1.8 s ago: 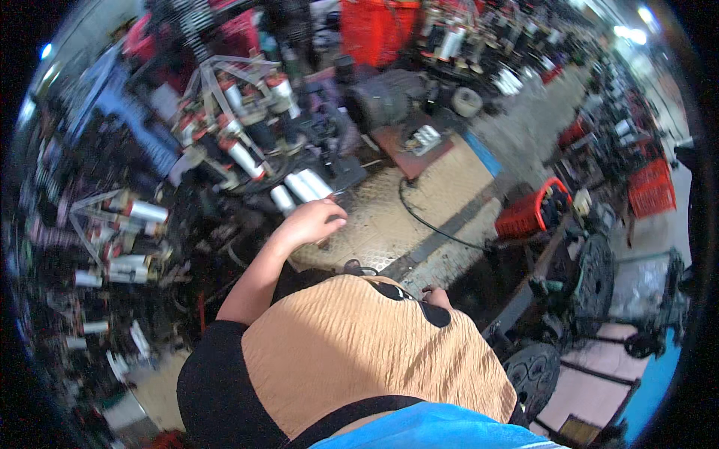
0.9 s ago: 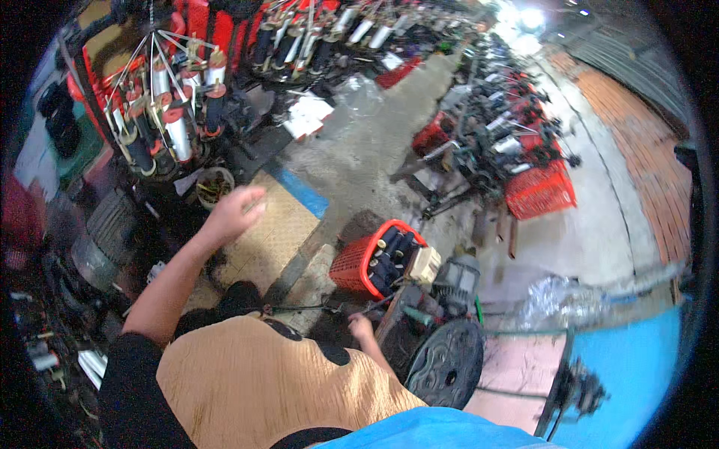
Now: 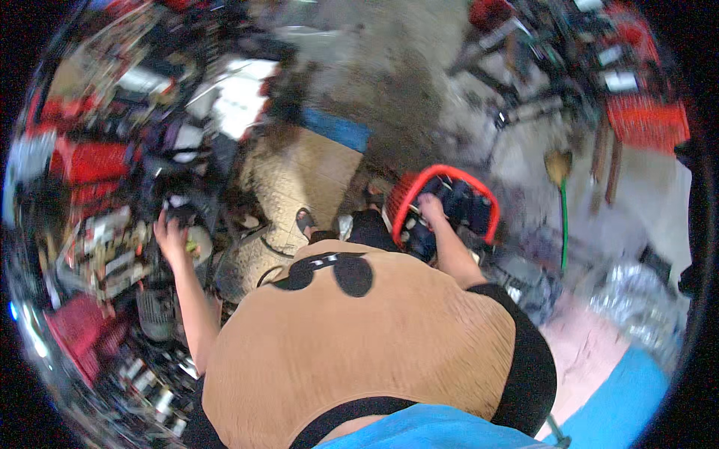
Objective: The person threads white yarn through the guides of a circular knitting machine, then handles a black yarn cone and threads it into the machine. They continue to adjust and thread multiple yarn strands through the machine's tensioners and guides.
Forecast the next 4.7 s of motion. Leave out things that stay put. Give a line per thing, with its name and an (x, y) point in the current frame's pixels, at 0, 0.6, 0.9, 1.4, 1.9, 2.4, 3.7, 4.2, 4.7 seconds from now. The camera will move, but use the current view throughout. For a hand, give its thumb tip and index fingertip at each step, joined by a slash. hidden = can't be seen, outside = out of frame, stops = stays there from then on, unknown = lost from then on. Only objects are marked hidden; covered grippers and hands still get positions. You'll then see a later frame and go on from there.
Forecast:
black yarn spool: hidden (415, 207) (418, 203) (205, 241) (173, 332) (181, 324) hidden (189, 358) (189, 370)
small dark thread snips: hidden hidden hidden (252, 247) (157, 310) (121, 282) hidden hidden (131, 324)
left hand: (176, 217)/(170, 208) (286, 211)/(284, 203) (297, 211)/(294, 200) (189, 243)/(194, 210) (143, 330)/(139, 316) (140, 302)/(138, 295) (199, 337)/(199, 336) (161, 341)/(157, 331) (144, 363)/(139, 354)
right hand: (422, 196)/(419, 199) (419, 182)/(427, 187) (420, 191)/(430, 193) (224, 245)/(221, 233) (160, 315)/(154, 313) (125, 294)/(121, 287) (253, 171)/(258, 162) (139, 319)/(136, 313) (130, 334)/(126, 329)

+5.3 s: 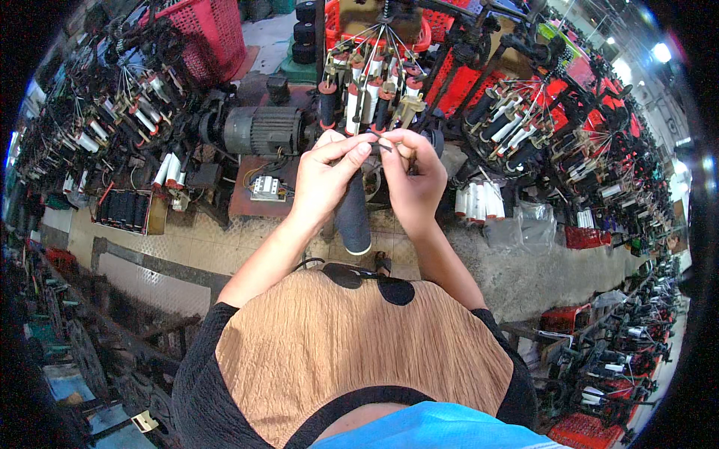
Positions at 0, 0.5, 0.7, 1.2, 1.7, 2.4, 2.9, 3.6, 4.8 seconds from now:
black yarn spool: (353, 213) (352, 202) (343, 207) (346, 210) (300, 163) (327, 138) (346, 100) (416, 148) hidden
empty beige bobbin: (408, 114) (408, 114) (408, 114) (408, 114) (408, 114) (408, 114) (408, 114) hidden (410, 132)
small dark thread snips: (411, 163) (387, 181) (390, 174) (394, 155) (372, 211) hidden hidden hidden hidden
left hand: (368, 149)/(369, 140) (361, 140)/(358, 137) (370, 154)/(363, 145) (361, 157)/(358, 151) (280, 107)/(286, 103) (282, 122)/(303, 110) (295, 85)/(305, 60) (425, 95)/(423, 84) (423, 131)/(399, 103)
right hand: (382, 145)/(385, 136) (368, 172)/(366, 165) (380, 138)/(382, 139) (368, 151)/(367, 153) (360, 201)/(354, 184) (354, 216)/(350, 225) (411, 176)/(410, 190) (435, 132)/(411, 137) (401, 129)/(398, 130)

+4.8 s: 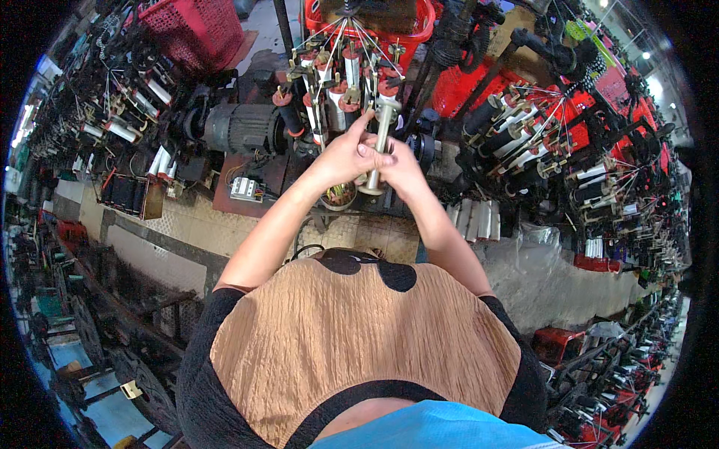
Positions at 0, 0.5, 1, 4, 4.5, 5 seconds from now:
empty beige bobbin: (379, 148) (394, 99) (397, 209) (370, 194) stops
white yarn spool: hidden hidden hidden (462, 215) (502, 214) (515, 212)
small dark thread snips: hidden hidden hidden hidden (584, 195) (565, 196)
left hand: (386, 153)/(369, 113) (394, 153)/(395, 143) (326, 195)/(324, 189) (481, 232)/(462, 228) (492, 216)/(485, 220) (505, 207)/(509, 195)
right hand: (366, 146)/(366, 145) (393, 110)/(396, 91) (392, 196)/(389, 203) (625, 96)/(621, 94) (579, 190)/(567, 185) (542, 205)/(534, 203)

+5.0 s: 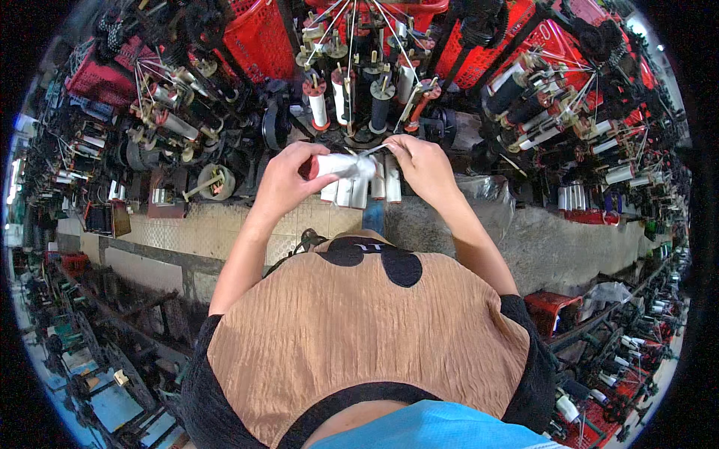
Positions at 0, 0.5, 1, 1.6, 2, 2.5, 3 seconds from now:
white yarn spool: (339, 166) (342, 186) (364, 182) (390, 176) (377, 168) (382, 165) (374, 168)
small dark thread snips: (443, 126) (433, 134) (432, 122) (499, 124) (446, 114) (432, 135) (413, 134)
left hand: (319, 164)/(321, 148) (369, 140)/(365, 135) (387, 131)/(384, 128) (430, 136)/(428, 129) (384, 110)/(382, 104) (379, 103)/(379, 102) (387, 115)/(385, 112)
right hand: (386, 147)/(383, 147) (412, 131)/(412, 130) (418, 115)/(415, 111) (471, 109)/(462, 107) (419, 109)/(419, 107) (403, 132)/(402, 124) (399, 128)/(394, 129)

